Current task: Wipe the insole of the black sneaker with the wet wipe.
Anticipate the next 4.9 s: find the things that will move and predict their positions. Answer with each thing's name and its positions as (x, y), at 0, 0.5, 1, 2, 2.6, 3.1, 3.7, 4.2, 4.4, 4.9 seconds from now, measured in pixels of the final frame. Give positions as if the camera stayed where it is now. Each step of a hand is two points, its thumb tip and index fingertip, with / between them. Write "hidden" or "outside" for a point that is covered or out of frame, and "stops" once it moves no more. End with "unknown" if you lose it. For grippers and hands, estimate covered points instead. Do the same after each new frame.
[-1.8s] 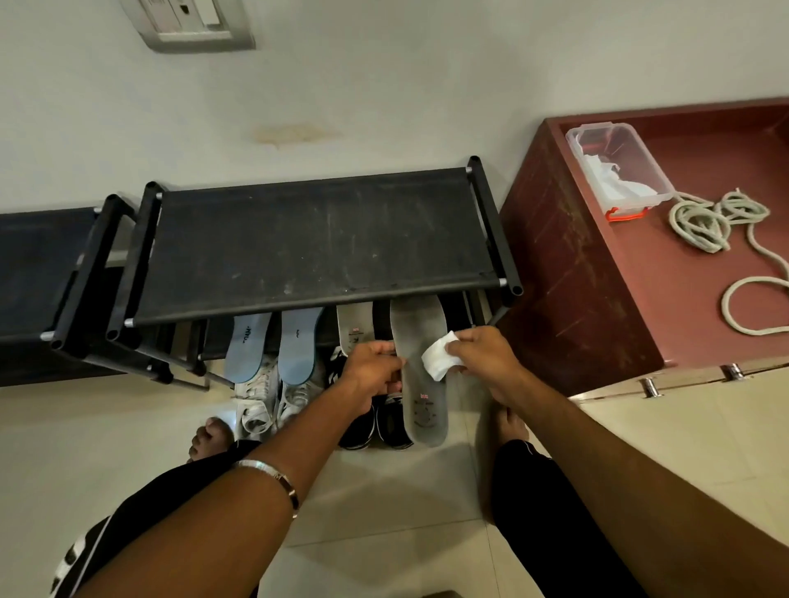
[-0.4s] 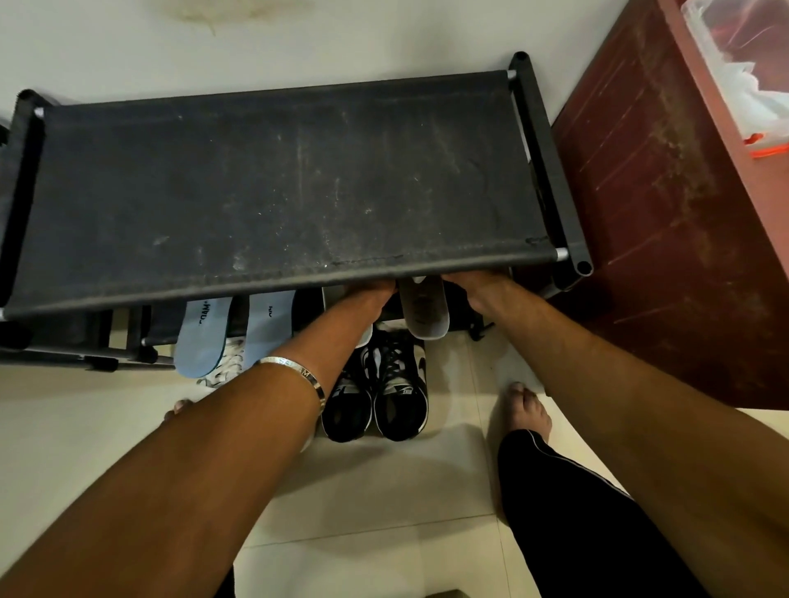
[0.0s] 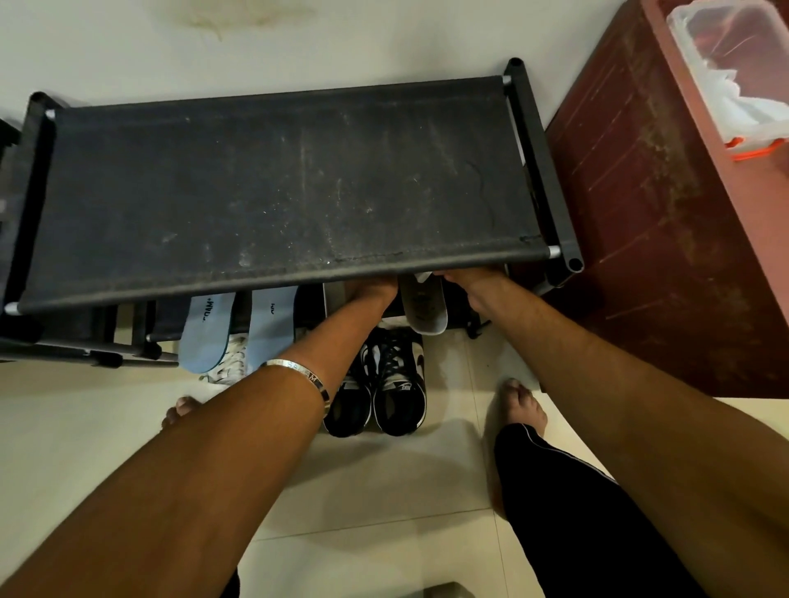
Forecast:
grey insole with logo: (423, 296) (398, 304) stops
grey insole with logo: (337, 293) (349, 301) (342, 300) (348, 329) (318, 427) (280, 394) (250, 292) (261, 299) (245, 304) (241, 299)
folded white wet wipe: (423, 277) (414, 312) (358, 306) (361, 342) (337, 475) (301, 446) (273, 318) (324, 121) (264, 148) (288, 136)
left hand: (395, 249)/(393, 254) (336, 277)/(328, 278) (317, 282)/(316, 284) (327, 318)/(313, 300) (299, 404)/(292, 425) (219, 332)/(269, 346) (200, 183)/(291, 205) (248, 173)/(325, 188) (240, 171)/(324, 188) (206, 162)/(295, 180)
right hand: (431, 270)/(433, 257) (424, 306)/(413, 302) (357, 307)/(354, 300) (371, 330)/(363, 328) (350, 456)/(334, 464) (308, 423)/(285, 426) (283, 293)/(258, 296) (321, 132)/(293, 84) (290, 178)/(248, 129) (311, 163)/(275, 94)

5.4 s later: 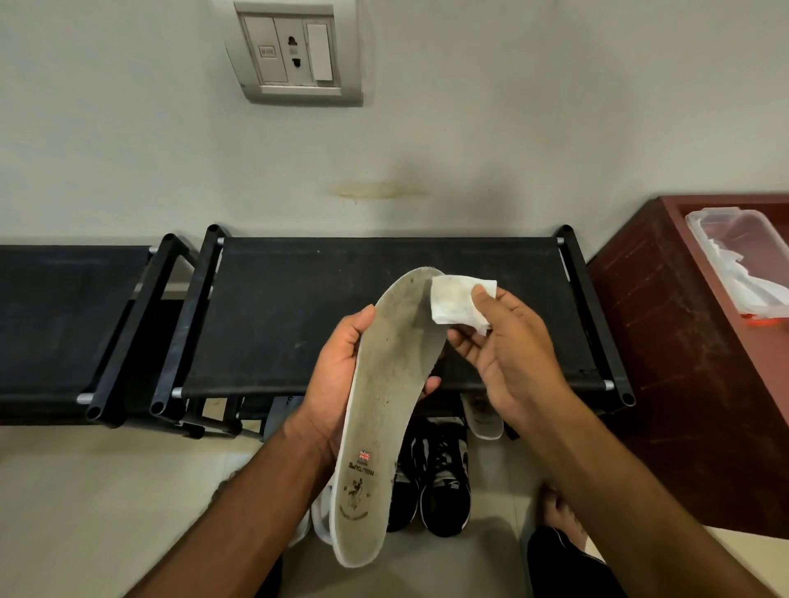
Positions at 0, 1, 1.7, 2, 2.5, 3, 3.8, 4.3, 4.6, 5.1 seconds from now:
grey insole with logo: (382, 407) (383, 426) (383, 427) (380, 426) (379, 428) (382, 427) (386, 428) (383, 423) stops
folded white wet wipe: (461, 302) (435, 311) (422, 324) (416, 333) (415, 331) (403, 342) (414, 334) (450, 315) (440, 326) (448, 322)
left hand: (375, 312)/(420, 320) (398, 322)/(447, 335) (400, 322)/(451, 337) (398, 323)/(449, 336) (400, 324)/(451, 338) (396, 318)/(449, 327) (396, 322)/(450, 330) (386, 316)/(442, 331) (380, 313)/(439, 331) (377, 311)/(436, 329)
right hand: (474, 291)/(467, 283) (446, 329)/(422, 301) (434, 349)/(422, 308) (430, 349)/(418, 316) (442, 342)/(426, 308) (421, 359)/(405, 321) (429, 354)/(414, 320) (446, 351)/(430, 319) stops

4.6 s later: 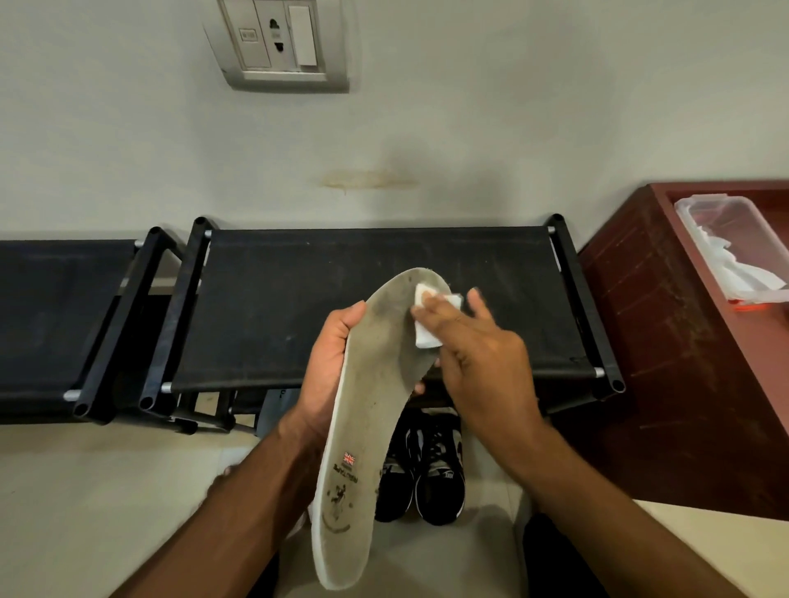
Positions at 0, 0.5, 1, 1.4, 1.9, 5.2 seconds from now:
grey insole with logo: (370, 413) (369, 411) (369, 413) (386, 417) (380, 416) (368, 398)
folded white wet wipe: (430, 316) (438, 312) (440, 315) (457, 295) (422, 307) (440, 309)
left hand: (369, 303)/(428, 321) (366, 301)/(425, 319) (370, 303)/(429, 319) (383, 315)/(437, 319) (386, 311)/(444, 323) (371, 325)/(425, 316)
right hand: (440, 341)/(424, 308) (440, 339)/(422, 313) (461, 337)/(439, 305) (472, 317)/(453, 280) (457, 319)/(436, 287) (465, 327)/(441, 289)

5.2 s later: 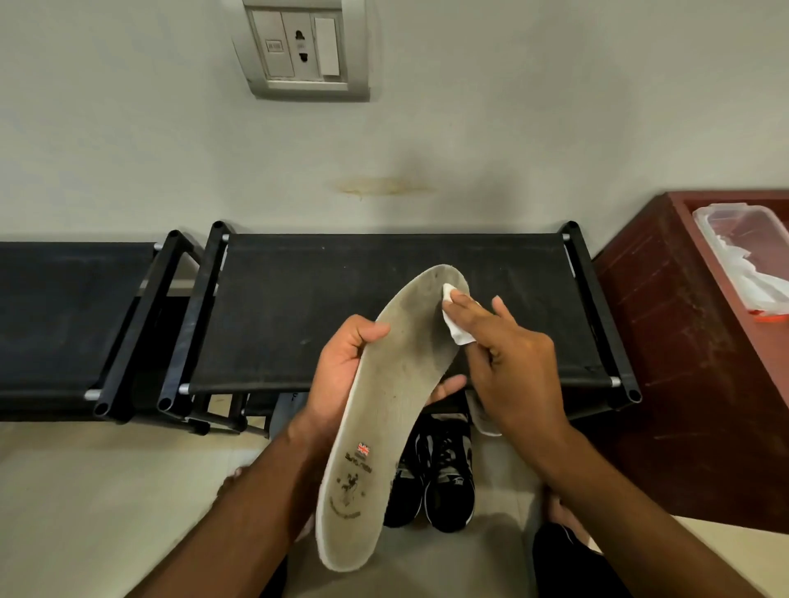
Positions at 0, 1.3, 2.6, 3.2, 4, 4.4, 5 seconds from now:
grey insole with logo: (386, 404) (400, 418) (394, 415) (396, 420) (377, 414) (382, 415) (375, 408)
folded white wet wipe: (456, 316) (456, 307) (403, 345) (432, 322) (387, 356) (394, 353) (398, 355)
left hand: (390, 331)/(442, 323) (401, 314)/(458, 329) (395, 306)/(452, 328) (395, 316)/(456, 337) (372, 309)/(433, 328) (381, 311)/(434, 331) (370, 305)/(432, 324)
right hand: (481, 334)/(458, 296) (461, 331)/(440, 293) (422, 357)/(396, 323) (450, 340)/(428, 303) (408, 366)/(381, 336) (414, 363)/(389, 331) (419, 364)/(394, 333)

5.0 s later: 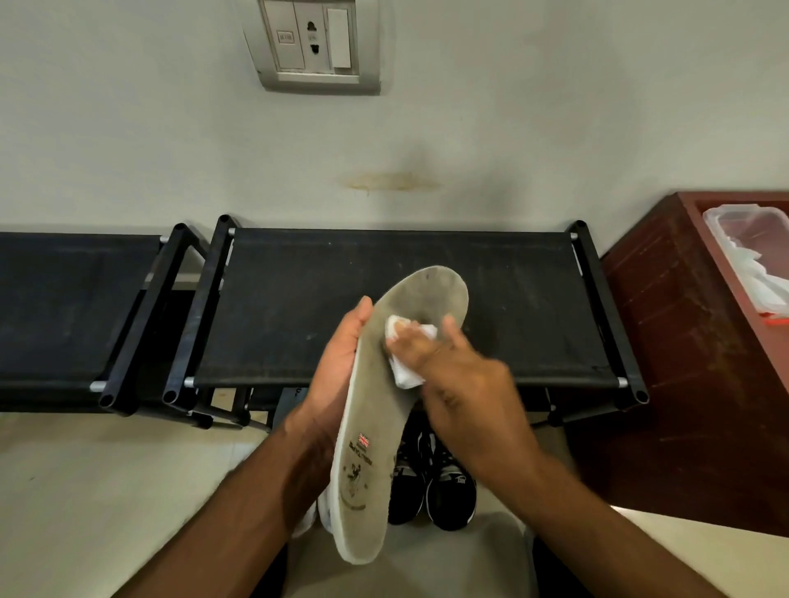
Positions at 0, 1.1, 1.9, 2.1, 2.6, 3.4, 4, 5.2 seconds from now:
grey insole with logo: (382, 403) (381, 393) (373, 395) (386, 397) (384, 396) (427, 414) (413, 415) (409, 408)
folded white wet wipe: (406, 351) (412, 345) (399, 360) (447, 316) (411, 349) (451, 319) (441, 328) (430, 316)
left hand: (378, 301)/(440, 321) (370, 310)/(423, 321) (368, 317)/(414, 330) (376, 320)/(416, 333) (380, 317)/(431, 335) (427, 315)/(442, 330) (421, 317)/(435, 335) (417, 318)/(427, 333)
right hand: (426, 360)/(402, 329) (427, 370)/(398, 339) (434, 363)/(403, 336) (453, 344)/(426, 313) (432, 361)/(403, 334) (456, 318)/(456, 304) (450, 314)/(447, 307) (439, 345)/(444, 285)

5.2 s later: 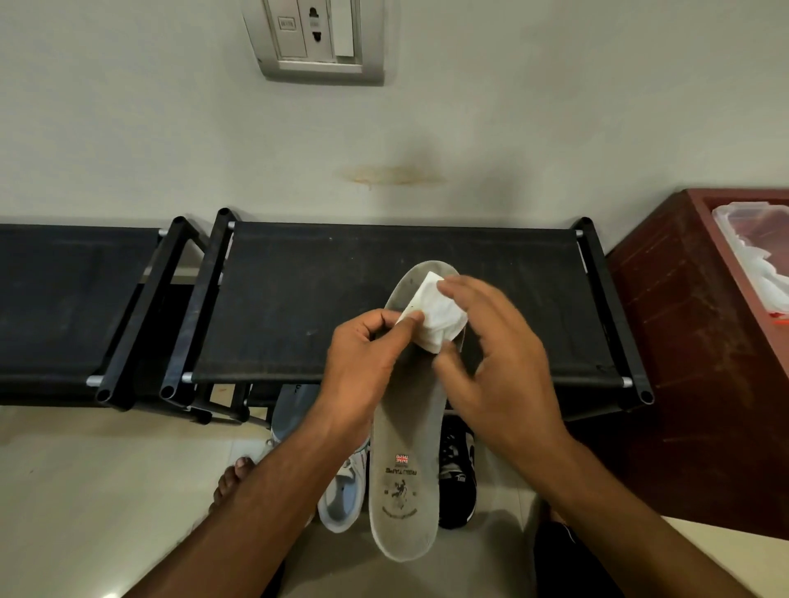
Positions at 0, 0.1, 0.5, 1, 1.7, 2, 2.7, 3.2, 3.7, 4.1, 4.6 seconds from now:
grey insole with logo: (411, 407) (409, 407) (440, 409) (421, 411) (420, 386) (402, 378) (410, 360) (399, 356) (416, 370) (409, 379) (399, 364)
folded white wet wipe: (433, 313) (434, 315) (453, 319) (473, 314) (460, 297) (393, 353) (432, 323) (388, 351) (438, 313) (417, 329) (442, 316)
left hand: (419, 314)/(429, 331) (425, 318)/(438, 332) (434, 317)/(457, 326) (416, 335)/(415, 317) (402, 300)/(456, 319) (372, 289)/(435, 308) (394, 299)/(447, 316) (377, 299)/(433, 322) (393, 303)/(449, 319) (392, 301)/(450, 322) (375, 294)/(432, 314)
right hand: (442, 343)/(447, 282) (424, 362)/(434, 289) (454, 333)/(447, 288) (471, 312)/(476, 293) (461, 324)/(447, 284) (413, 375)/(387, 334) (434, 360)/(413, 309) (416, 379)/(387, 330) (445, 349)/(423, 296) (444, 349)/(415, 303) (466, 346)/(438, 293)

